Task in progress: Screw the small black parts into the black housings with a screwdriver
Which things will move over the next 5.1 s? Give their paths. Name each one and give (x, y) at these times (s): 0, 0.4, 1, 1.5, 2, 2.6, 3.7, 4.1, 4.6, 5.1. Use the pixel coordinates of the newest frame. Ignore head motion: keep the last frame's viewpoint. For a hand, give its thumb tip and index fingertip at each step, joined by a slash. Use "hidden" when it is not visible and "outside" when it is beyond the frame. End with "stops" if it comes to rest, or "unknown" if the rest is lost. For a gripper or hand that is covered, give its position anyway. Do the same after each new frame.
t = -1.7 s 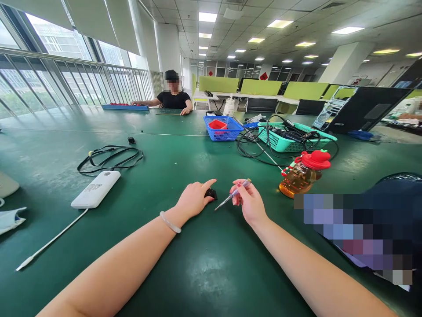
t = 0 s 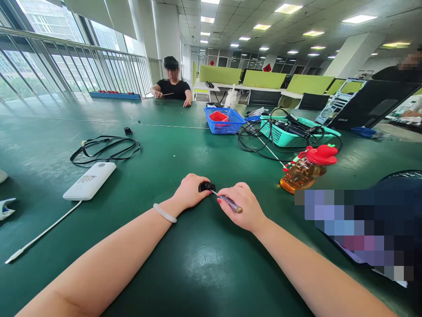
slim screwdriver with clear handle: (226, 200) (222, 206) (221, 206) (220, 205) (222, 204) (226, 197) (235, 183) (235, 185) stops
black plastic housing: (207, 188) (207, 187) (207, 187) (206, 187) (206, 186) (205, 186) (212, 198) (213, 200) stops
left hand: (210, 191)/(211, 184) (209, 191)/(210, 182) (208, 191)/(208, 181) (208, 190)/(209, 181) (208, 191)/(208, 182) (209, 191)/(208, 183) (216, 207)/(216, 196) (216, 210)/(217, 198) stops
right hand: (219, 200)/(217, 200) (217, 206)/(216, 211) (215, 207)/(215, 212) (215, 207)/(216, 211) (216, 206)/(216, 210) (221, 198)/(217, 201) (237, 176)/(239, 178) stops

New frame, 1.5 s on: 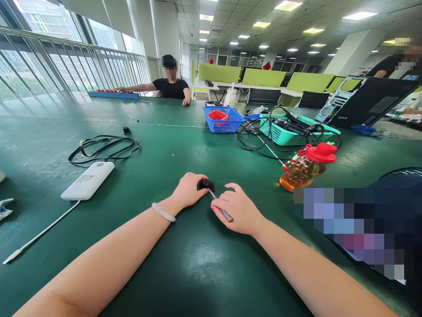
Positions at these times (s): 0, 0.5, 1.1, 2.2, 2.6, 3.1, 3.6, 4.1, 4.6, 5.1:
slim screwdriver with clear handle: (220, 204) (221, 203) (225, 196) (234, 182) (234, 184) (233, 185) (234, 186) (246, 184) (229, 190) (234, 185)
black plastic housing: (206, 186) (205, 185) (205, 185) (211, 197) (212, 199) (212, 201) (212, 200) (210, 193) stops
small black insert part: hidden hidden hidden hidden hidden (215, 200) (217, 201) (230, 205) stops
left hand: (208, 189)/(208, 180) (208, 190)/(207, 181) (208, 190)/(208, 182) (215, 206)/(215, 195) (215, 209)/(216, 197) (215, 210)/(218, 198) (216, 209)/(218, 199) (214, 199)/(213, 190) stops
right hand: (214, 206)/(215, 210) (215, 205)/(215, 209) (220, 197)/(216, 200) (236, 175)/(238, 177) (236, 175)/(238, 178) (236, 175)/(238, 178) (236, 176)/(238, 179) (243, 178)/(246, 181) (229, 188)/(230, 191) (234, 183)/(233, 185)

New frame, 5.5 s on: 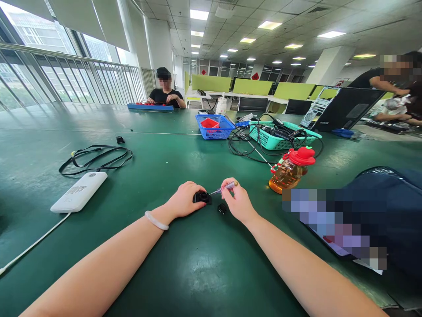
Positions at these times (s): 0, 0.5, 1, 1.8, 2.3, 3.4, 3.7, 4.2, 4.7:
slim screwdriver with clear handle: (223, 189) (216, 206) (216, 196) (219, 192) (244, 190) (239, 191) (238, 190) (244, 185) (238, 186)
small black insert part: (222, 210) (222, 210) (222, 210) (222, 210) (222, 210) (219, 208) (219, 207) (219, 200) (219, 200)
left hand: (205, 204)/(206, 195) (206, 206)/(206, 194) (206, 205)/(206, 194) (204, 194)/(205, 187) (191, 187)/(196, 184) (209, 205)/(211, 192) (207, 202)/(211, 192) (206, 200)/(212, 192) (205, 199)/(209, 188)
right hand: (223, 188)/(222, 190) (217, 206)/(213, 207) (217, 196)/(215, 199) (218, 193)/(216, 194) (241, 177)/(242, 182) (239, 179)/(239, 183) (240, 178)/(240, 182) (246, 175)/(244, 180) (238, 178)/(238, 183)

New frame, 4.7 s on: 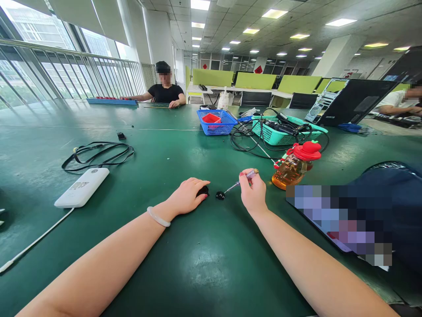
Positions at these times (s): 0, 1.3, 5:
slim screwdriver with clear handle: (240, 181) (236, 187) (233, 187)
black plastic housing: (202, 192) (185, 219) hidden
left hand: (206, 195)/(210, 184) (188, 223)/(192, 217) unknown
right hand: (240, 174)/(240, 178) (236, 178)/(236, 183) (233, 179)/(233, 184)

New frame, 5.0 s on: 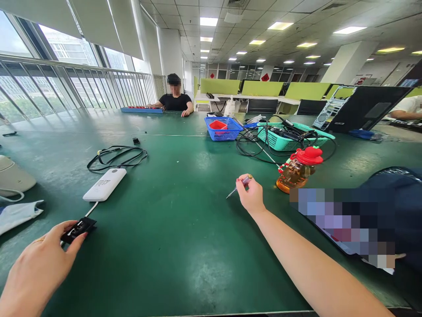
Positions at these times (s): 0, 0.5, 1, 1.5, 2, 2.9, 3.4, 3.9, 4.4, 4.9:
slim screwdriver with clear handle: (238, 188) (238, 188) (237, 188) (230, 194) (218, 197) (215, 199) (213, 204) (213, 201) stops
black plastic housing: hidden hidden (105, 225) (206, 191) (202, 187) stops
right hand: (238, 180)/(238, 185) (238, 180)/(238, 185) (237, 180)/(237, 185) (222, 192)/(226, 195) (216, 200)/(216, 201) (217, 201)/(211, 200) (214, 210)/(210, 210) (215, 205)/(210, 205) (216, 203)/(212, 204) (218, 203)/(213, 205)

